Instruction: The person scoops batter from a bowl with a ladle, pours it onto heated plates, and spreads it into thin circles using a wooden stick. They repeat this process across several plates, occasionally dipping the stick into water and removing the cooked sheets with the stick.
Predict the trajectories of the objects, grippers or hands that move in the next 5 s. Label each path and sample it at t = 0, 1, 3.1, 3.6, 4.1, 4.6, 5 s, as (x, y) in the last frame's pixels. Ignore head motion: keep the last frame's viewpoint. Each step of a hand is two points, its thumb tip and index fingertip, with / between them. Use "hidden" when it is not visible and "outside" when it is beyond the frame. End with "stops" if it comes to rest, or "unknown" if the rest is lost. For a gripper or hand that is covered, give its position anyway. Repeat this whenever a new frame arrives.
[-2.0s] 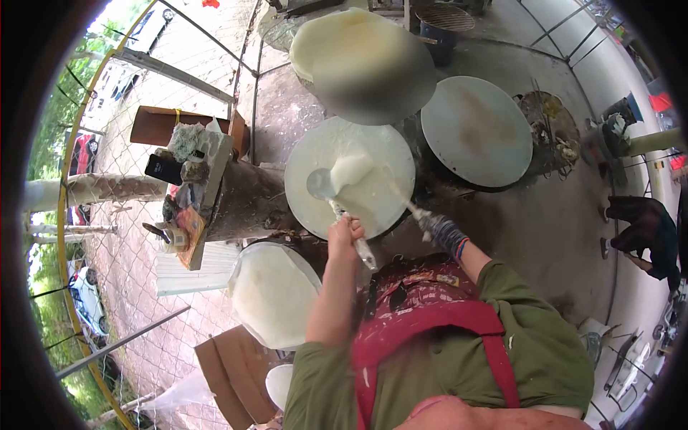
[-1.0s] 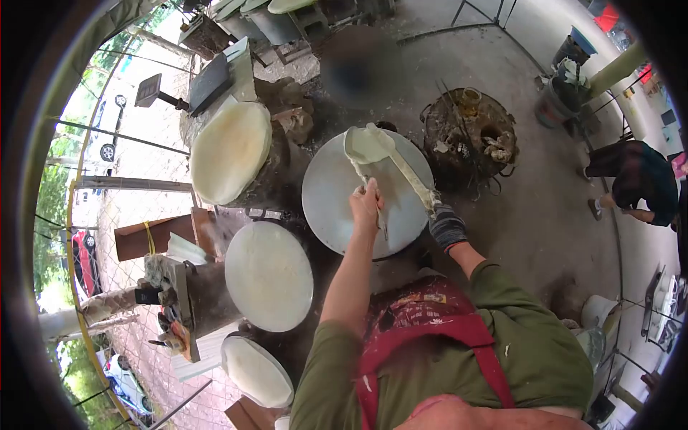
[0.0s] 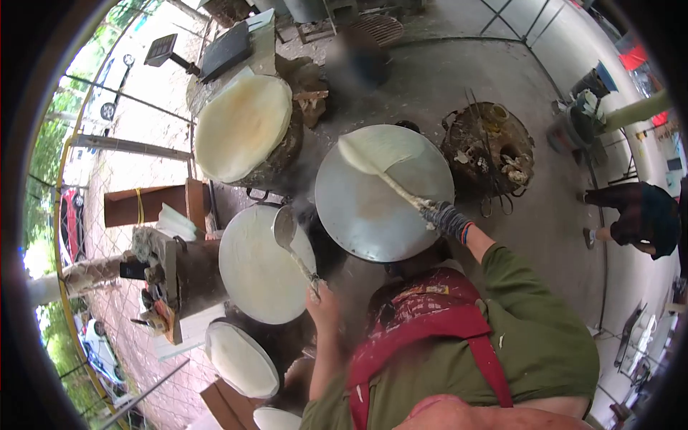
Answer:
metal ladle: (297, 258) (337, 285) (337, 366) (386, 350) (405, 338) (406, 323) (417, 307)
wooden spreading stick: (396, 187) (390, 152) (393, 257) (450, 214) (446, 169) (460, 166) (462, 196)
left hand: (323, 285)/(326, 287) (367, 298)/(374, 299) (368, 373)/(367, 373) (415, 354)/(418, 354) (435, 343)/(438, 345) (434, 333)/(441, 332) (443, 317)/(449, 317)
right hand: (426, 211)/(423, 209) (429, 168)/(423, 166) (428, 262)/(429, 259) (464, 225)/(464, 216) (456, 175)/(453, 165) (471, 199)/(468, 190) (477, 204)/(475, 209)

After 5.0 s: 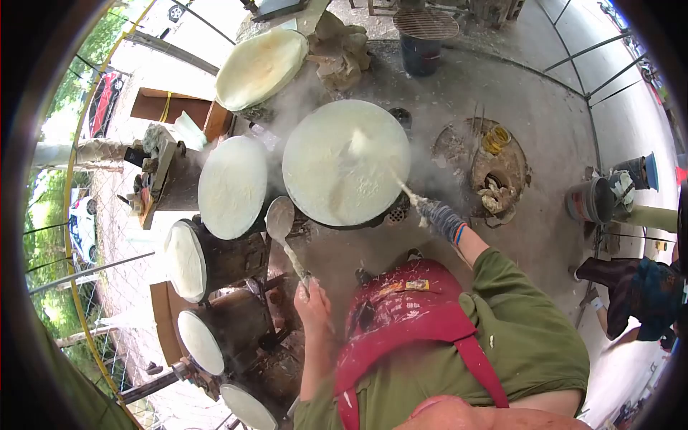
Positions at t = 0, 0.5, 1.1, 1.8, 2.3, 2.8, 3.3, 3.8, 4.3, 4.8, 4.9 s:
metal ladle: (292, 256) (316, 172) (324, 221) (242, 298) (229, 405) outside outside outside outside outside outside
wooden spreading stick: (406, 190) (401, 204) (383, 206) (389, 209) (208, 327) (189, 310) (167, 355) outside outside outside outside
left hand: (312, 279)/(318, 282) (321, 180)/(327, 190) (333, 224)/(335, 227) (247, 317)/(253, 317) (237, 410)/(239, 407) outside outside outside outside outside outside
right hand: (418, 203)/(417, 208) (416, 221)/(416, 218) (410, 224)/(406, 218) (400, 242)/(398, 234) (226, 326)/(224, 317) (192, 303)/(187, 295) (173, 348)/(171, 347) outside outside outside outside

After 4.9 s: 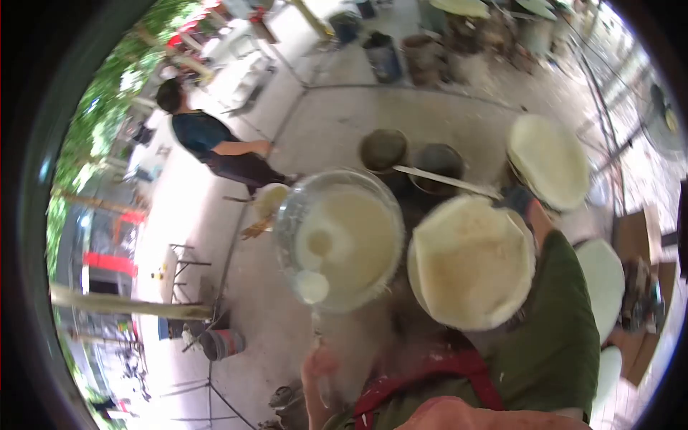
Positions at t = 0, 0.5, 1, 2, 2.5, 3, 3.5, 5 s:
metal ladle: (316, 320) (317, 316) (338, 301) (317, 274) (359, 253) (322, 313) (213, 307) (430, 221)
wooden spreading stick: (457, 184) (465, 216) (547, 95) (507, 183) (407, 311) (356, 348) (342, 347) (501, 286)
thin round cooked sheet: (471, 262) (467, 274) (559, 168) (551, 163) stops
left hand: (314, 346)/(324, 344) (310, 336)/(320, 337) (333, 322)/(343, 321) (312, 292)/(320, 298) (342, 265)/(342, 266) (314, 320)/(317, 330) (213, 321)/(224, 329) (431, 259)/(430, 251)
right hand: (495, 210)/(501, 194) (510, 227)/(504, 214) (599, 127)/(594, 106) (529, 229)/(535, 217) (390, 359)/(401, 357) (357, 392)/(361, 386) (348, 401)/(356, 394) (489, 319)/(495, 315)

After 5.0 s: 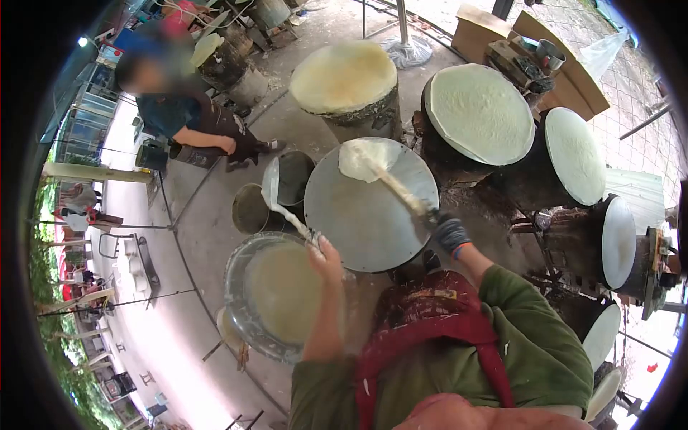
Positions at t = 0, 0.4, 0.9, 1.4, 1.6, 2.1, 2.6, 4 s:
metal ladle: (292, 219) (287, 262) (304, 283) (318, 291) (322, 296) (321, 287) (335, 283) (330, 347)
wooden spreading stick: (400, 190) (394, 179) (379, 174) (375, 196) (366, 158) (372, 201) (376, 212) (401, 212)
left hand: (324, 239)/(319, 236) (307, 283)/(306, 282) (324, 298)/(328, 301) (344, 301)/(345, 303) (347, 303)/(349, 306) (341, 295)/(340, 299) (349, 299)/(342, 305) (353, 357)/(357, 360)
right hand: (423, 219)/(425, 210) (417, 214)/(419, 213) (414, 193)/(413, 193) (409, 188)/(405, 187) (403, 164)/(400, 167) (407, 183)/(402, 185) (430, 188)/(414, 193) (433, 257)/(431, 249)

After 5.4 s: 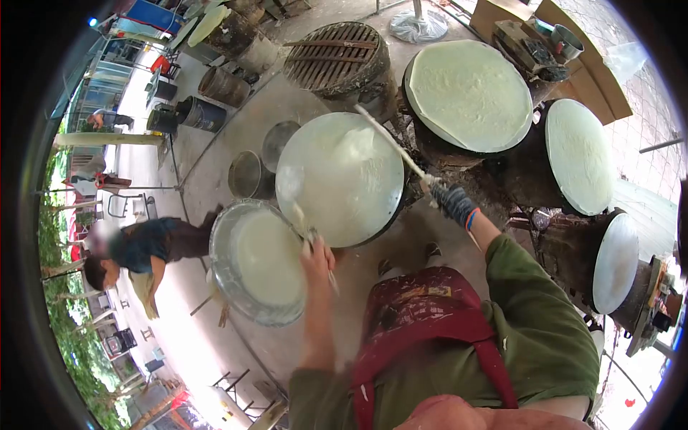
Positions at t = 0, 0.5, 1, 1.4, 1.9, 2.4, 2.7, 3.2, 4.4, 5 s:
metal ladle: (308, 239) (322, 204) (302, 205) (534, 261) (639, 308) (653, 241) (644, 222) (630, 217) (613, 230) (624, 236)
wooden spreading stick: (400, 150) (370, 213) (387, 191) (558, 262) (623, 324) (623, 287) (625, 284) (629, 279) (622, 274) (626, 272)
left hand: (319, 235)/(324, 242) (327, 209)/(331, 217) (296, 224)/(309, 228) (508, 275)/(512, 290) (638, 308)/(631, 314) (641, 259)/(640, 250) (634, 232)/(630, 231) (621, 232)/(617, 231) (607, 248)/(603, 248) (616, 246)/(614, 240)
right hand: (426, 192)/(430, 198) (392, 242)/(391, 243) (390, 241)/(392, 243) (532, 312)/(536, 303) (597, 343)/(598, 342) (608, 304)/(605, 305) (612, 301)/(610, 298) (619, 307)/(617, 303) (618, 307)/(619, 300) (622, 302)/(620, 298)

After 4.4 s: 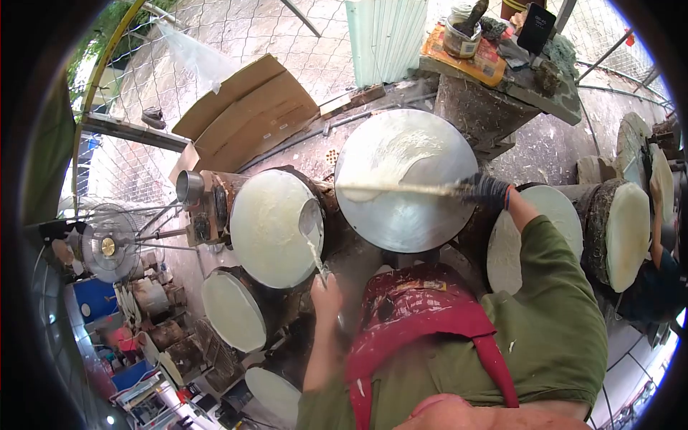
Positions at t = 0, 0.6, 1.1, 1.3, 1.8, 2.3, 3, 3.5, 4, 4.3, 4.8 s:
metal ladle: (316, 254) (334, 215) (354, 271) (291, 261) (281, 289) (324, 305) (335, 305) (354, 294) (389, 204) (403, 216) (373, 255)
wooden spreading stick: (409, 188) (408, 176) (426, 238) (360, 242) (373, 232) (431, 219) (452, 143) (453, 221) (454, 222) (432, 242) (458, 243)
left hand: (330, 275)/(332, 277) (339, 242)/(331, 246) (340, 299)/(335, 296) (300, 298)/(299, 296) (294, 314)/(298, 316) (341, 327)/(343, 331) (352, 330)/(355, 332) (367, 320)/(370, 323) (395, 216)/(395, 227) (410, 221)/(408, 227) (362, 268)/(373, 275)
right hand: (460, 196)/(453, 189) (455, 187)/(452, 182) (431, 270)/(422, 263) (365, 251)/(364, 249) (396, 265)/(405, 261) (455, 260)/(459, 256) (471, 162)/(477, 159) (472, 263)/(473, 258) (467, 256)/(466, 250) (438, 267)/(438, 263) (459, 259)/(453, 255)

